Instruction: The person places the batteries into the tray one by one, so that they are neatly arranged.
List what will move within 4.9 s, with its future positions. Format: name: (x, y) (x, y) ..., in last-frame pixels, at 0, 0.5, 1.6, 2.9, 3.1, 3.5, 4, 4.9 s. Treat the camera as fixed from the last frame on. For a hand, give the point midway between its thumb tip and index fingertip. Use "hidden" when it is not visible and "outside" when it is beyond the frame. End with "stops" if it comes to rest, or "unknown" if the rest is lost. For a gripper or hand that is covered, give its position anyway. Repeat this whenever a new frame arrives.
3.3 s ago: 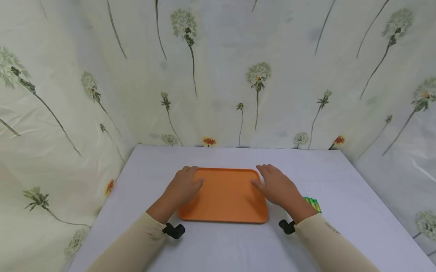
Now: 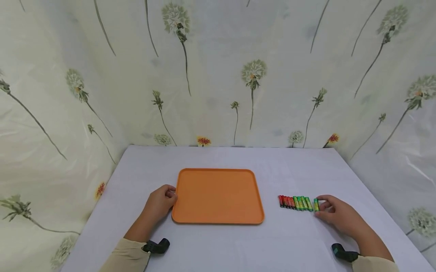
green and yellow battery: (316, 205) (318, 202) (287, 193) (257, 187) (253, 188) (245, 187) (232, 187) (213, 191)
right hand: (319, 203) (322, 200) (291, 192) (263, 187) (259, 188) (251, 188) (239, 187) (220, 190)

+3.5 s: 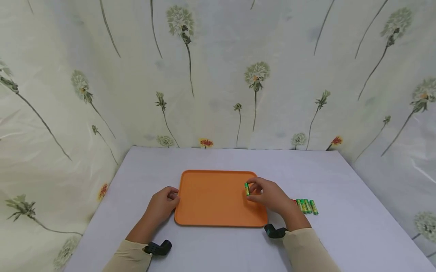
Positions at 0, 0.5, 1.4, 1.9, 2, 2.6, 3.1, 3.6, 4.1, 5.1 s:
green and yellow battery: (247, 189) (235, 188) (215, 192) (205, 194) (203, 194) (191, 195) (188, 195) (183, 197) stops
right hand: (254, 190) (241, 189) (223, 192) (213, 194) (211, 194) (200, 194) (196, 195) (192, 197) stops

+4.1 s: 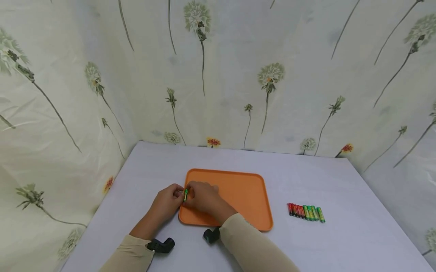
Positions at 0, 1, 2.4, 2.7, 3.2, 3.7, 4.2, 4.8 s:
right hand: (195, 195) (195, 196) (232, 184) (244, 183) (270, 182) (301, 189) (326, 198) (329, 209)

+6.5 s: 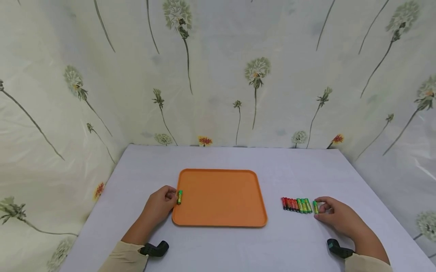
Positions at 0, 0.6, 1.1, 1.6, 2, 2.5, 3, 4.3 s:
green and yellow battery: (315, 207) (317, 200) (304, 194) (288, 191) (276, 186) (260, 182) (246, 181) (209, 187)
right hand: (319, 205) (318, 199) (307, 192) (292, 189) (279, 184) (264, 181) (252, 181) (215, 187)

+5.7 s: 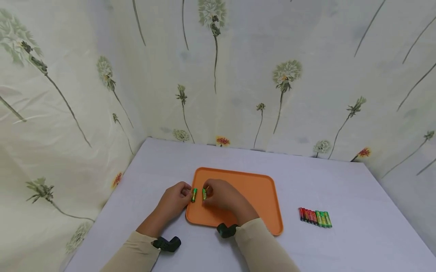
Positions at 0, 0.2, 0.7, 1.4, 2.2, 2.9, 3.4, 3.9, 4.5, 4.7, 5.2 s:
right hand: (212, 194) (211, 195) (206, 197) (205, 196) (205, 197) (222, 197) (239, 196) (272, 189) (303, 200) (315, 203) (328, 211)

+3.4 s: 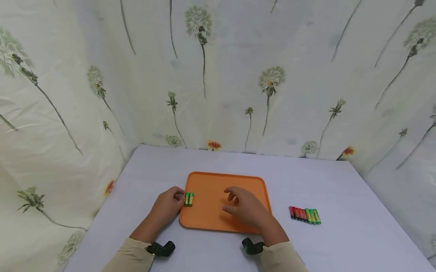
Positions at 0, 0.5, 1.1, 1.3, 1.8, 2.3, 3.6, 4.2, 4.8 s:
right hand: (231, 197) (262, 189) (292, 198) (303, 201) (317, 208) (318, 211) (319, 214) (322, 211) (320, 207)

